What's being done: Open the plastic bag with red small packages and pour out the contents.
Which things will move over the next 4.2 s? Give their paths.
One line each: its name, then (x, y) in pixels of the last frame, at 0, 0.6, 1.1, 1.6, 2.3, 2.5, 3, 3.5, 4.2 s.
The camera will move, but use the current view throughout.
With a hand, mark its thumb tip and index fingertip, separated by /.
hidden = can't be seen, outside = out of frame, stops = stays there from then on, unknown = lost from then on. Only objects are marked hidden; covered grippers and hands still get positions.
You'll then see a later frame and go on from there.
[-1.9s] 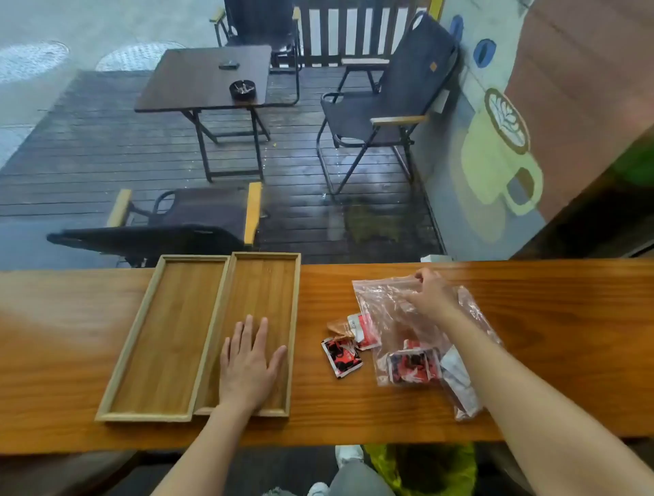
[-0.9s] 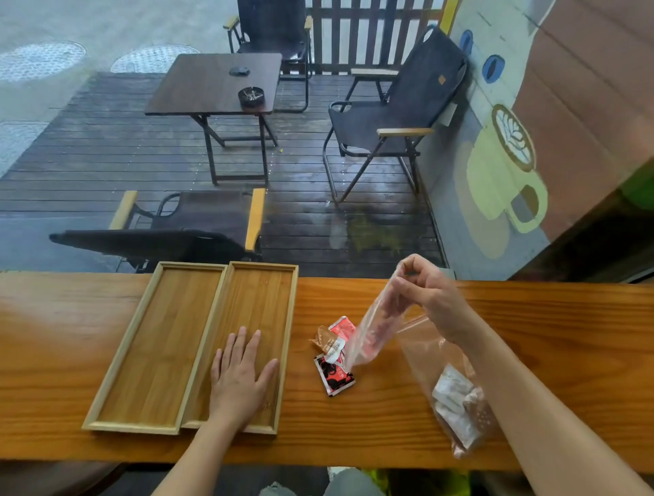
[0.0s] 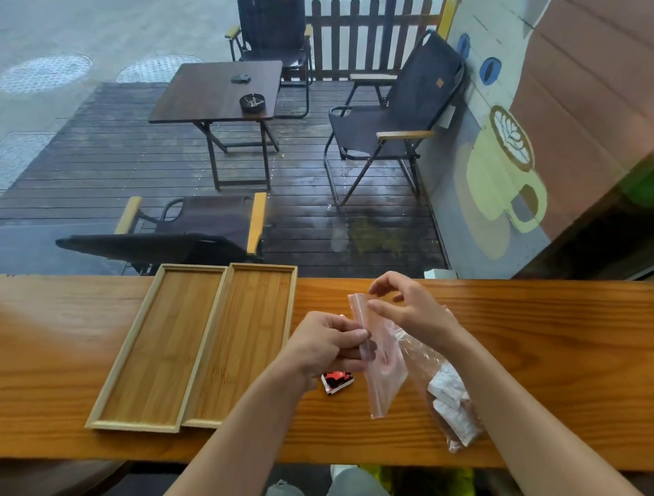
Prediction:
clear zip plastic bag: (380, 356) (390, 341) (391, 338) (398, 322) (392, 317) (401, 321) (405, 341) (410, 351) (405, 341)
bunch of red small packets: (384, 363) (392, 356) (394, 359) (393, 324) (395, 322) (396, 322) (399, 351) (399, 362) (403, 353)
left hand: (366, 333)/(374, 334) (394, 306)/(393, 324) (402, 303)/(400, 318) (413, 341)/(411, 354) (413, 337)/(404, 329) (411, 340)/(411, 316) (381, 313)/(383, 328) (406, 307)/(393, 314) (410, 384)/(415, 360)
right hand: (365, 300)/(366, 293) (381, 331)/(380, 321) (402, 360)/(403, 357) (396, 353)/(397, 360) (411, 347)/(423, 359) (401, 341)/(405, 345) (431, 325)/(430, 324) (425, 313)/(438, 339) (416, 330)/(418, 316)

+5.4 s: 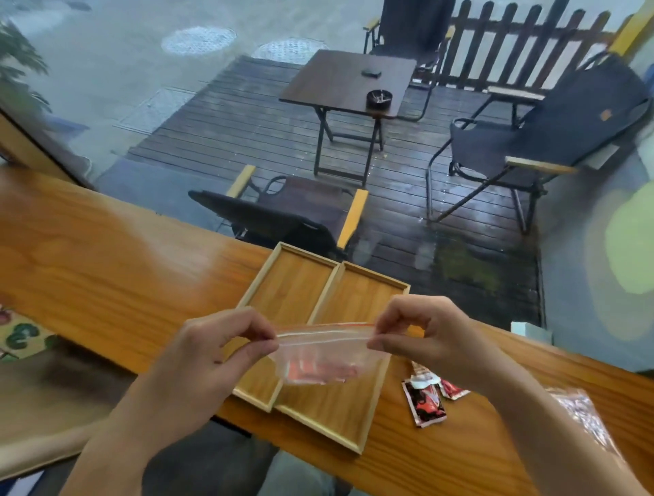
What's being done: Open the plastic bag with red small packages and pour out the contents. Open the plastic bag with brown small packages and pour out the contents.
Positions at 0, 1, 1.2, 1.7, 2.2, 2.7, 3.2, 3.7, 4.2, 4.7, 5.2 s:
clear zip plastic bag: (325, 354) (292, 304) (289, 303) (275, 307) (287, 341) (286, 329) (302, 319) (447, 356) outside outside outside
clear zip plastic bag: (585, 424) (585, 424) (585, 424) (585, 424) (585, 424) (585, 424) (585, 424) (585, 424) (585, 424) (585, 424) (559, 465)
bunch of red small packets: (321, 369) (295, 340) (294, 337) (276, 287) (289, 292) stops
left hand: (277, 349)/(287, 351) (276, 363)/(260, 327) (265, 342)/(264, 340) (240, 314)/(241, 311) (254, 327)/(251, 336) (252, 299)/(252, 309) (250, 302)/(258, 308) (371, 330)/(368, 322) (381, 357)/(372, 323) stops
right hand: (370, 340)/(371, 337) (305, 354)/(315, 338) (310, 342)/(312, 345) (294, 325)/(295, 327) (316, 321)/(319, 335) (318, 297)/(310, 311) (323, 286)/(318, 303) (497, 349)/(496, 343) outside outside (562, 420)/(610, 404)

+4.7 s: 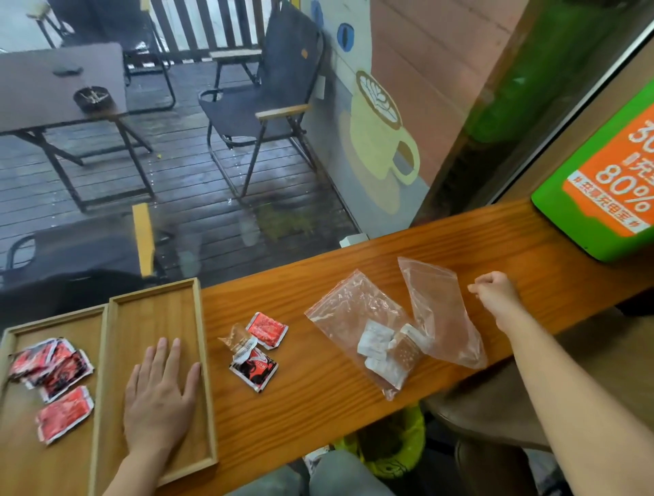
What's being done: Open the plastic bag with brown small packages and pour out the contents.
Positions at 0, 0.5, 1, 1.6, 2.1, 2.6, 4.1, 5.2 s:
clear zip plastic bag: (368, 330) (365, 331) (330, 333) (114, 380) (106, 401) (82, 402) (92, 398) (105, 387)
bunch of brown and white small packets: (392, 352) (390, 352) (346, 355) (150, 393) (129, 411) (116, 428) (132, 426) (135, 381)
left hand: (197, 364)/(174, 341) (195, 365)/(173, 339) (195, 361)/(174, 334) (20, 380)/(60, 384) (73, 416)/(89, 406) (46, 395)/(54, 409) (88, 385)/(100, 398) (111, 422)/(103, 435)
right hand: (469, 285)/(473, 280) (351, 301)/(372, 268) (314, 302)/(319, 306) (105, 349)/(103, 349) (60, 360)/(66, 340) (40, 413)/(58, 399) (82, 413)/(95, 425) (122, 426)/(132, 426)

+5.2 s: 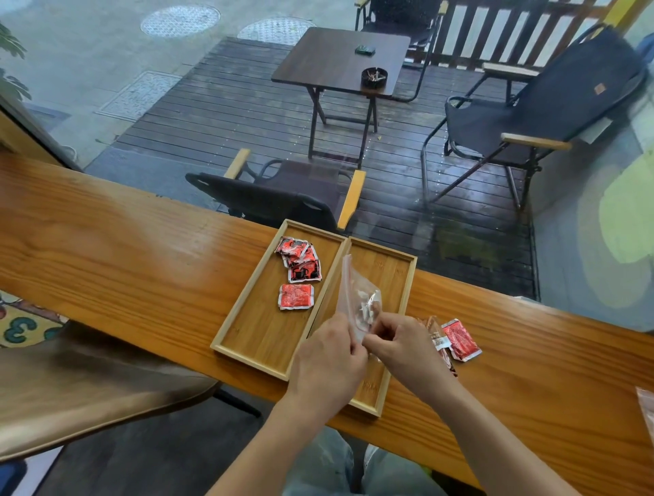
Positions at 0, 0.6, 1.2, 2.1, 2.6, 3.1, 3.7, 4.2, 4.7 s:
clear zip plastic bag: (359, 302) (353, 322) (357, 324) (367, 316) (367, 342) (361, 317) (361, 312) (370, 306) (367, 342)
bunch of brown and white small packets: (366, 310) (357, 334) (362, 331) (363, 331) (363, 378) (357, 357) (359, 351) (364, 313) (365, 307)
left hand: (361, 331)/(358, 336) (324, 317)/(321, 312) (333, 292)/(303, 284) (339, 324)/(347, 326) (330, 305)/(344, 314) (335, 292)/(317, 263) (334, 376)/(333, 366) (325, 325)/(326, 321) (328, 377)/(324, 363)
right hand: (359, 338)/(364, 342) (371, 328)/(369, 317) (387, 303)/(392, 333) (396, 305)/(391, 299) (402, 297)/(402, 295) (385, 279)/(415, 251) (378, 370)/(386, 351) (385, 345)/(389, 350) (398, 358)/(393, 370)

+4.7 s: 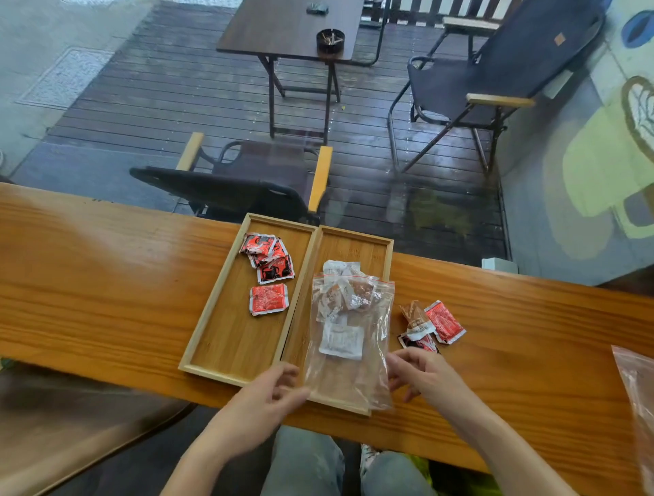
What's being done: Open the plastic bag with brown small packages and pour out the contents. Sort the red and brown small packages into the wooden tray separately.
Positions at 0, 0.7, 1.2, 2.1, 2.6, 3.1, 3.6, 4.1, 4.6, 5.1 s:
clear zip plastic bag: (349, 343) (364, 324) (368, 284) (452, 343) (627, 388) (573, 390) (577, 376) stops
bunch of brown and white small packets: (343, 305) (347, 287) stops
brown and white small packet: (417, 321) (417, 321) (417, 321) (417, 321) (417, 321) (417, 321) (417, 321) (419, 323) (356, 299) (312, 331)
red small packet: (443, 322) (443, 322) (443, 322) (443, 322) (443, 322) (443, 322) (443, 322) (437, 316) (440, 332) (416, 353)
red and black small packet: (419, 345) (419, 345) (419, 345) (419, 345) (419, 345) (419, 345) (419, 345) (419, 345) (419, 345) (422, 371)
left hand: (311, 387)/(307, 369) (319, 299)/(326, 318) (310, 297)/(303, 304) (374, 312)/(371, 303) (400, 345)/(381, 302) (397, 347)/(383, 303) (428, 305)/(423, 278) (422, 322)/(416, 312) (358, 309)/(359, 302) (306, 332)/(299, 330)
right hand: (383, 356)/(379, 368) (388, 298)/(381, 318) (404, 296)/(409, 305) (498, 325)/(489, 333) outside (627, 390)/(639, 384) (468, 322)/(473, 311) (430, 318)/(454, 297) (427, 341)/(440, 339) (409, 364)/(421, 339)

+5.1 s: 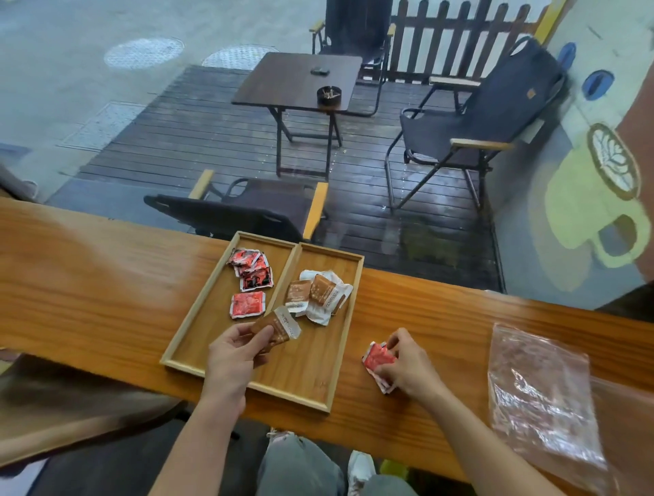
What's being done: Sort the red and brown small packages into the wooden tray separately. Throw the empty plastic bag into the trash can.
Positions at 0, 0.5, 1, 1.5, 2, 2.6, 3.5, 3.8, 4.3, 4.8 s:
clear zip plastic bag: (621, 435) (621, 435) (621, 435) (621, 435) (621, 435) (621, 435) outside (625, 468) (629, 473) outside
clear zip plastic bag: (542, 397) (542, 397) (542, 397) (542, 397) (542, 397) (519, 393) (609, 435) (597, 450) (598, 454) outside
brown and white small packet: (277, 326) (294, 352) stops
red small packet: (379, 358) (364, 321) (253, 298) (241, 312) (244, 305) stops
red and black small packet: (382, 374) (364, 336) (251, 311) (239, 321) (238, 315) hidden hidden hidden hidden hidden
left hand: (271, 326)/(265, 324) (287, 342)/(279, 343) (247, 340)/(216, 318) (238, 353)/(217, 338) (281, 337)/(263, 309) (451, 379)/(436, 338) (455, 382)/(434, 339) (452, 382)/(432, 339) (452, 383)/(433, 339) (440, 384)/(434, 341)
right hand: (372, 367)/(384, 344) (353, 330)/(361, 318) (242, 301)/(249, 291) (236, 303)/(242, 295) (348, 324)/(356, 294) (561, 395)/(572, 379) outside (636, 462)/outside (650, 474)/outside outside

